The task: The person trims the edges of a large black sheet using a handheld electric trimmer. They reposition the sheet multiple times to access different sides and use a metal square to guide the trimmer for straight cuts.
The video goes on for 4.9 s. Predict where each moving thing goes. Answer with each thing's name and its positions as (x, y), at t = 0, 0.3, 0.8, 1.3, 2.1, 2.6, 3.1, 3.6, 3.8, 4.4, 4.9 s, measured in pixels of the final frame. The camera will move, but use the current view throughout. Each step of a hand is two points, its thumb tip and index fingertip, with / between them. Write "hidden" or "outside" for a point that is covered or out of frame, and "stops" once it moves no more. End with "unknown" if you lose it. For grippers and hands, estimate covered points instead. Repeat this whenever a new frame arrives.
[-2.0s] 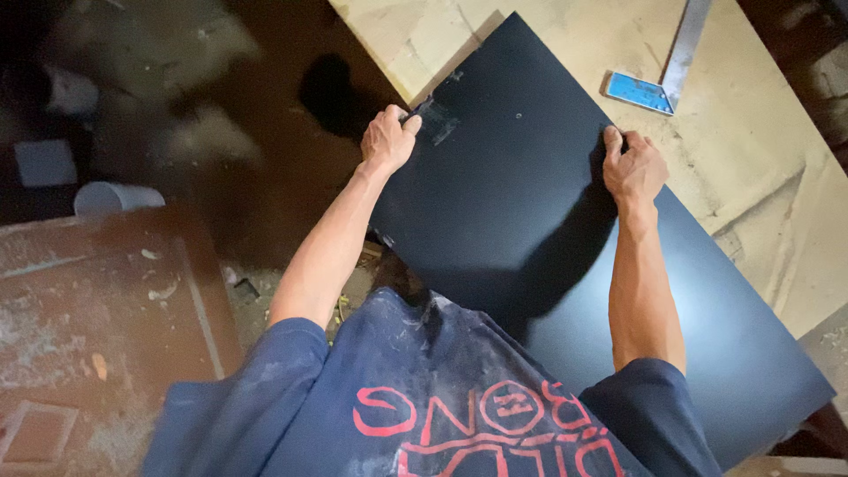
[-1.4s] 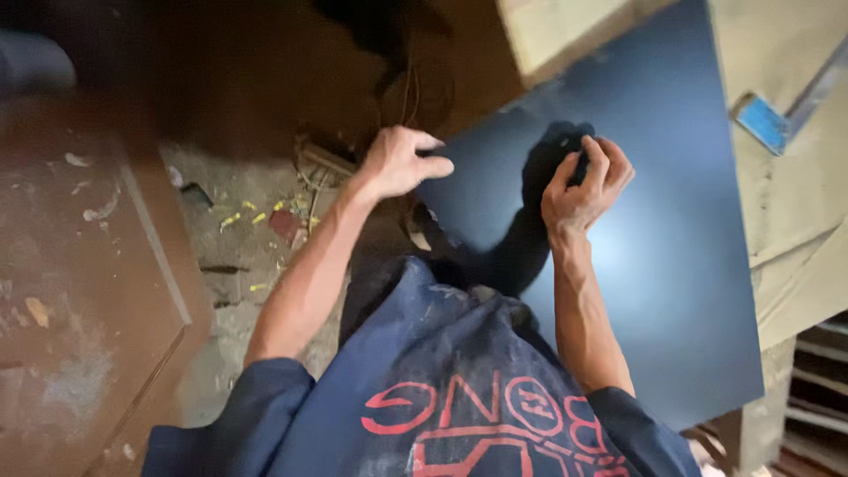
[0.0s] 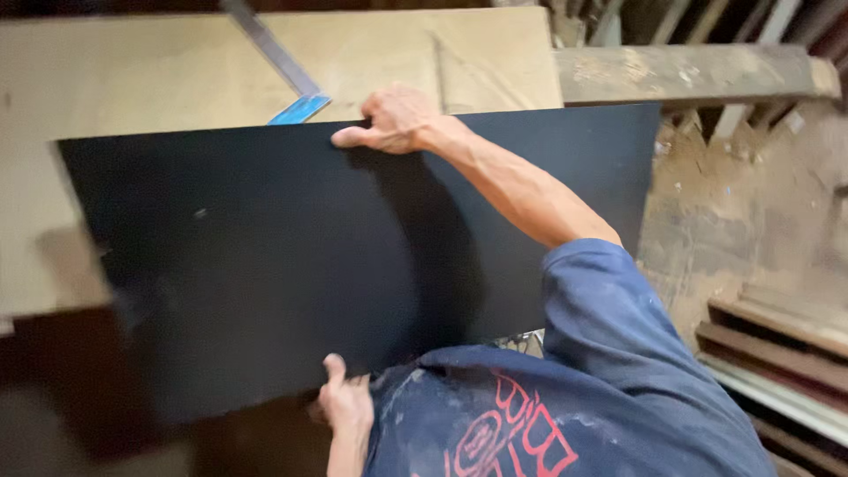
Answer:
large black sheet: (351, 252) (266, 178) (291, 115) (414, 204) (343, 189) (401, 193) (397, 173) (341, 212) stops
gray handheld electric trimmer: (525, 344) (525, 344) (525, 344) (525, 344) (525, 344) (525, 344) (525, 344) (525, 344) (525, 344) (513, 325) (524, 395)
left hand: (328, 362)/(352, 357) (203, 343)/(237, 339) (233, 80)/(222, 84) (531, 109)/(483, 73) (509, 255)/(510, 207) (501, 212)/(519, 184) (490, 200)/(518, 175) (501, 313)/(493, 309) outside (395, 401)/(387, 416) (510, 421)/(503, 418)
right hand: (336, 141)/(391, 136) (376, 44)/(430, 59) (660, 140)/(594, 181) (441, 342)/(416, 322) (282, 336)/(250, 298) (297, 270)/(269, 234) (308, 248)/(268, 227) (341, 386)/(317, 405) (496, 419)/(481, 414) (498, 317)/(498, 330) (481, 395)/(471, 386)

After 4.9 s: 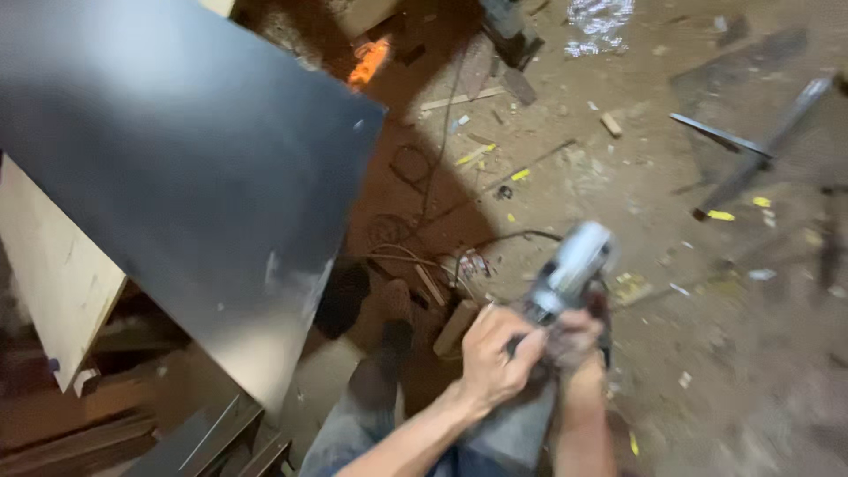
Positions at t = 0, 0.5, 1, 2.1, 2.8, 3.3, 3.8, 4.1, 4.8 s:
gray handheld electric trimmer: (567, 281) outside outside outside outside outside outside outside outside
left hand: (540, 337)/(530, 335) outside (240, 453)/(222, 435) (265, 384)/(277, 347) (263, 397)/(271, 355) (270, 388)/(271, 355) (268, 376)/(273, 353) (268, 376)/(270, 353) (261, 403)/(274, 344)
right hand: (555, 294)/(551, 284) outside/(409, 476) outside (174, 458)/outside (175, 466)/outside (188, 449)/outside (193, 428)/(206, 474) (246, 447)/outside outside

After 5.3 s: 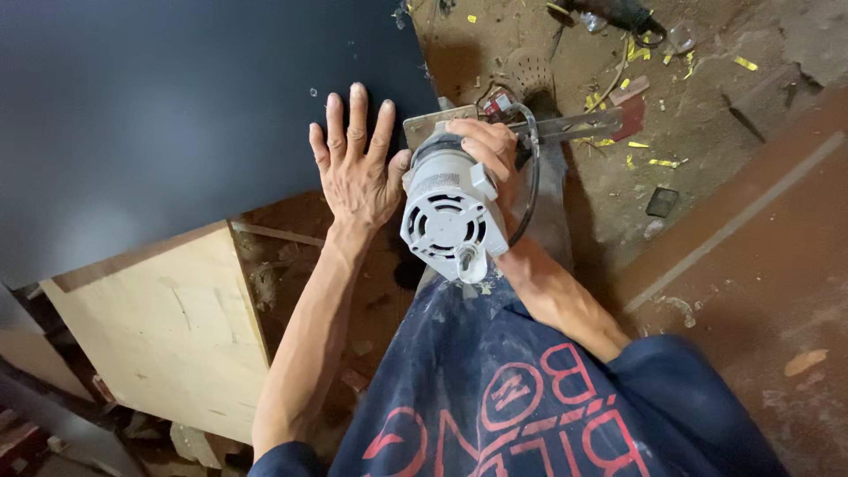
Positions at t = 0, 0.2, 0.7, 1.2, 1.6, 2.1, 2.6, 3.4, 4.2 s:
gray handheld electric trimmer: (449, 201) (446, 195) (443, 188) (437, 166) (443, 135) (626, 151) (606, 145) (454, 202) (427, 148)
left hand: (409, 148)/(389, 102) (406, 146)/(390, 103) (407, 140)/(391, 103) (398, 133)/(390, 103) (393, 130)/(389, 105) (442, 136)/(383, 87) (390, 114)/(348, 79) (410, 155)/(360, 85) (395, 134)/(366, 83)
right hand: (415, 184)/(469, 145) (406, 176)/(460, 139) (394, 168)/(446, 126) (391, 138)/(430, 92) (394, 101)/(428, 56) (549, 147)/(580, 129) (540, 145)/(569, 116) (431, 182)/(470, 142) (398, 127)/(438, 72)

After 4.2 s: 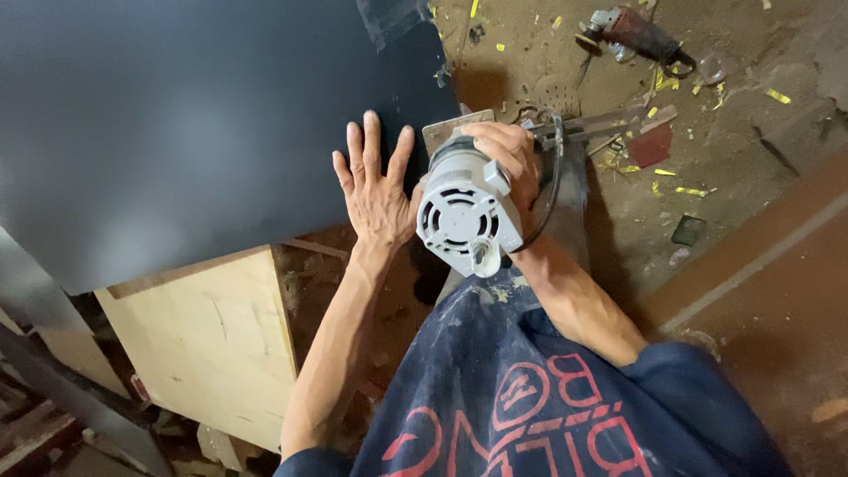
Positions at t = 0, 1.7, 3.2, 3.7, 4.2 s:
gray handheld electric trimmer: (465, 201) (386, 34) outside outside (542, 88)
left hand: (431, 174)/(406, 128) (409, 154)/(368, 92) outside outside outside
right hand: (438, 179)/(479, 139) (409, 36)/outside outside outside (472, 90)/(539, 15)

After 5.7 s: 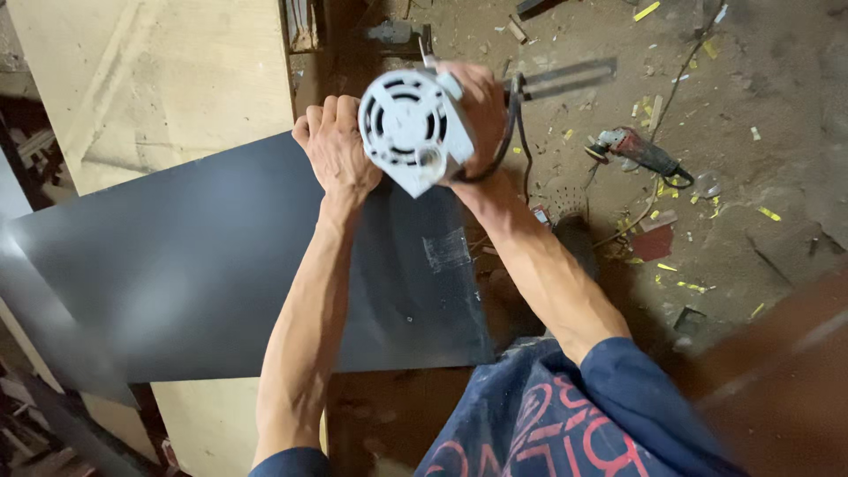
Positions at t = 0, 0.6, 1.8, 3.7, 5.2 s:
gray handheld electric trimmer: (413, 122) (626, 204) (599, 221) (614, 322) (562, 471)
left hand: (373, 106)/(359, 116) (363, 98)/(358, 108) (611, 201)/(618, 170) (502, 370)/(475, 327) outside
right hand: (392, 109)/(427, 69) (547, 201)/(585, 164) (561, 254)/(569, 191) (592, 324)/(605, 308) (539, 449)/(554, 419)

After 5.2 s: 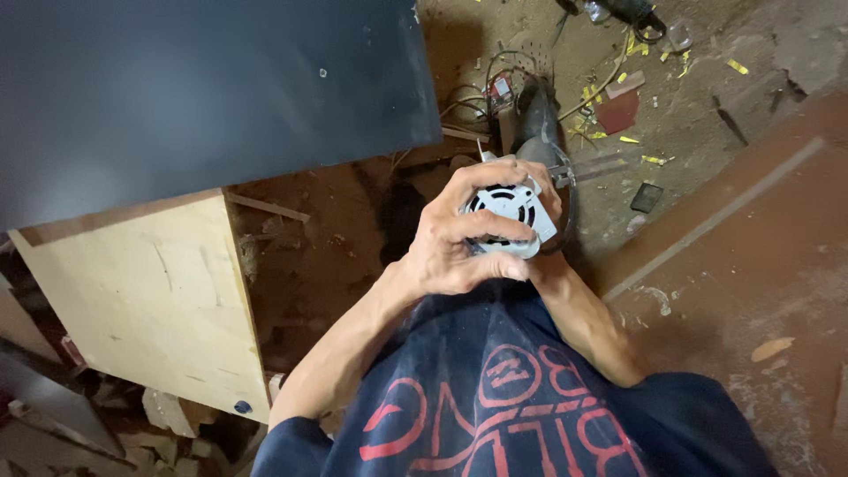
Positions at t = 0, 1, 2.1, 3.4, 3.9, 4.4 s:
gray handheld electric trimmer: (507, 215) (445, 186) (404, 85) (433, 186) (411, 134) hidden
left hand: (519, 283)/(524, 243) (413, 148)/(348, 62) (389, 114)/(342, 62) (377, 113)/(343, 63) (378, 111)/(338, 63) (367, 102)/(340, 58)
right hand: (480, 216)/(499, 175) (425, 169)/(462, 123) (390, 68)/(438, 13) (418, 139)/(450, 110) (411, 96)/(442, 57) unknown

